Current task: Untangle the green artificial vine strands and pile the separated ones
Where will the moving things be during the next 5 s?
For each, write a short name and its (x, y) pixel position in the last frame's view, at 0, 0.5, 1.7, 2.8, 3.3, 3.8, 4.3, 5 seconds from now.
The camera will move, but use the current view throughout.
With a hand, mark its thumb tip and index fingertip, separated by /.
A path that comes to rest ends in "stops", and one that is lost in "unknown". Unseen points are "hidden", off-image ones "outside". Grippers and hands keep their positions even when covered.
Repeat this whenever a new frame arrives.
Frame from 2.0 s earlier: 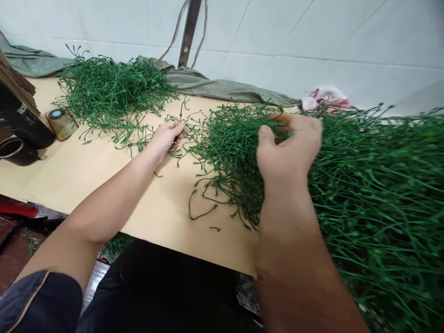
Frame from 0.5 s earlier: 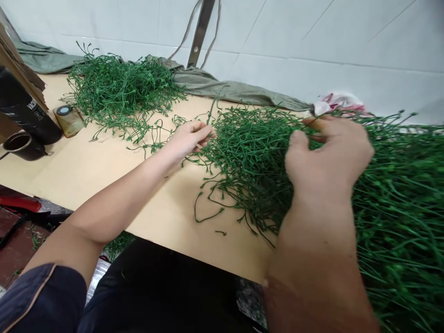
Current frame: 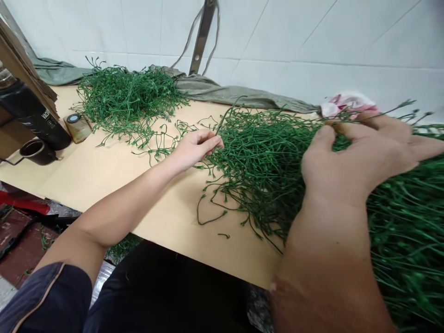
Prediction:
green artificial vine strand: (225, 118) (222, 135) hidden hidden hidden hidden hidden hidden
green artificial vine strand: hidden hidden hidden hidden (208, 143) (271, 82) hidden hidden
left hand: (221, 137)/(218, 147) (220, 141)/(217, 152) (203, 151)/(195, 158) (203, 150)/(205, 154) (201, 136)/(207, 132) (201, 139)/(203, 121) (206, 136)/(202, 144) (204, 130)/(204, 140)
right hand: (312, 136)/(313, 130) (270, 135)/(264, 135) (197, 161)/(200, 156) (202, 163)/(205, 157) (206, 146)/(207, 154) (246, 109)/(241, 125) (203, 146)/(211, 134) (218, 138)/(216, 141)

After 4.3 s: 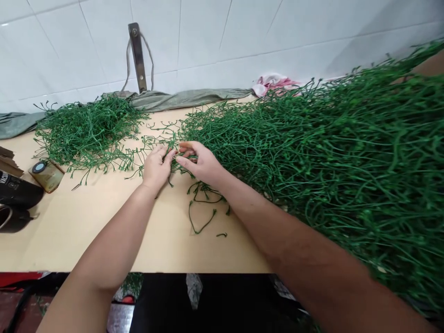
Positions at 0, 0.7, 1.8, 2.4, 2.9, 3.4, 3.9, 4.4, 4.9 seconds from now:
small tangle of green vine strands: (173, 155) (174, 155) (149, 155) (165, 156) (169, 159) (156, 155) (171, 164) (176, 164) (175, 164)
left hand: (174, 151)/(174, 158) (171, 147)/(174, 154) (138, 141)/(144, 148) (162, 146)/(164, 157) (167, 147)/(168, 158) (148, 143)/(153, 149) (173, 147)/(171, 158) (182, 151)/(177, 161) (175, 148)/(174, 158)
right hand: (175, 161)/(178, 148) (185, 150)/(185, 154) (191, 141)/(195, 157) (181, 156)/(183, 146) (178, 156)/(179, 158) (191, 139)/(193, 148) (173, 162)/(176, 162) (176, 155)/(181, 157) (176, 153)/(184, 157)

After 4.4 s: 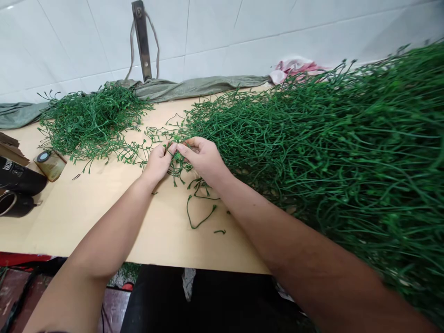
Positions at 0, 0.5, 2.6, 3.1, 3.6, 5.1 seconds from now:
small tangle of green vine strands: (175, 155) (174, 156) (172, 152) (171, 151) (163, 145) hidden
left hand: (182, 142)/(176, 153) (175, 139)/(174, 149) (176, 141)/(173, 148) (171, 140)/(171, 148) (157, 139)/(162, 144) (173, 141)/(174, 151)
right hand: (175, 147)/(181, 148) (174, 144)/(183, 148) (176, 158)/(171, 154) (172, 146)/(182, 161) (230, 102)/(210, 113) (174, 161)/(172, 164)

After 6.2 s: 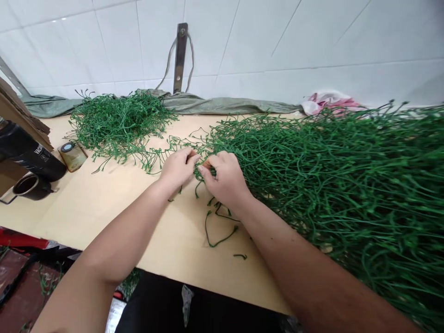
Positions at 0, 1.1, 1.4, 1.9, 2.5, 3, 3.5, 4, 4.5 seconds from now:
left hand: (198, 155)/(194, 163) (202, 153)/(193, 160) (180, 148)/(178, 153) (189, 142)/(188, 151) (201, 144)/(198, 155) (198, 135)/(192, 151) (201, 150)/(196, 156) (172, 143)/(172, 148) (196, 150)/(194, 158)
right hand: (200, 166)/(205, 172) (200, 160)/(217, 172) (192, 171)/(210, 185) (271, 132)/(280, 135) (205, 161)/(207, 153) (204, 159)/(210, 169) (204, 163)/(200, 174) (165, 208)/(166, 220) (227, 151)/(224, 156)

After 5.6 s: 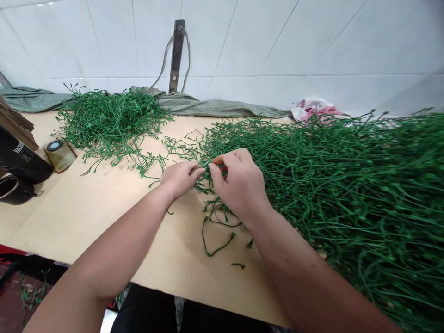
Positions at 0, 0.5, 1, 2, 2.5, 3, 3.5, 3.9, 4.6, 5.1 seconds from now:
green artificial vine sprig: hidden hidden hidden hidden hidden hidden hidden hidden (199, 146) (189, 137)
left hand: (203, 169)/(194, 179) (197, 177)/(196, 180) (201, 174)/(193, 180) (191, 160)/(188, 169) (185, 152)/(185, 160) (167, 145)/(169, 153) (182, 148)/(184, 156) (185, 141)/(186, 150) (201, 154)/(198, 161) (201, 148)/(191, 155)
right hand: (209, 167)/(210, 168) (193, 178)/(189, 182) (179, 191)/(174, 192) (188, 177)/(188, 176) (191, 175)/(180, 178) (191, 185)/(184, 194) (214, 158)/(227, 133) (190, 173)/(189, 179) (215, 156)/(216, 160) (214, 154)/(208, 163)

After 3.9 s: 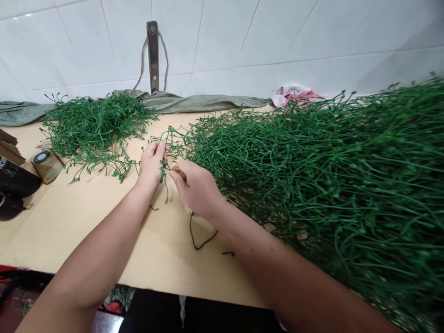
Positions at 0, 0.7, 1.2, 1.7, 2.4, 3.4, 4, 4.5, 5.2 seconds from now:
green artificial vine sprig: hidden (178, 146) (167, 139) (189, 136) (172, 123) hidden hidden hidden hidden
green artificial vine sprig: hidden hidden hidden hidden hidden hidden (170, 151) (178, 157) (170, 123)
left hand: (166, 142)/(168, 151) (182, 153)/(179, 160) (180, 148)/(171, 155) (188, 153)/(183, 157) (187, 152)/(179, 157) (154, 148)/(156, 153) (169, 144)/(170, 152) (177, 151)/(176, 159) (165, 140)/(168, 148)
right hand: (172, 173)/(173, 178) (193, 154)/(195, 158) (192, 152)/(188, 162) (207, 138)/(201, 153) (191, 144)/(199, 150) (179, 161)/(187, 173) (210, 145)/(214, 132) (189, 156)/(191, 170) (224, 140)/(227, 135)

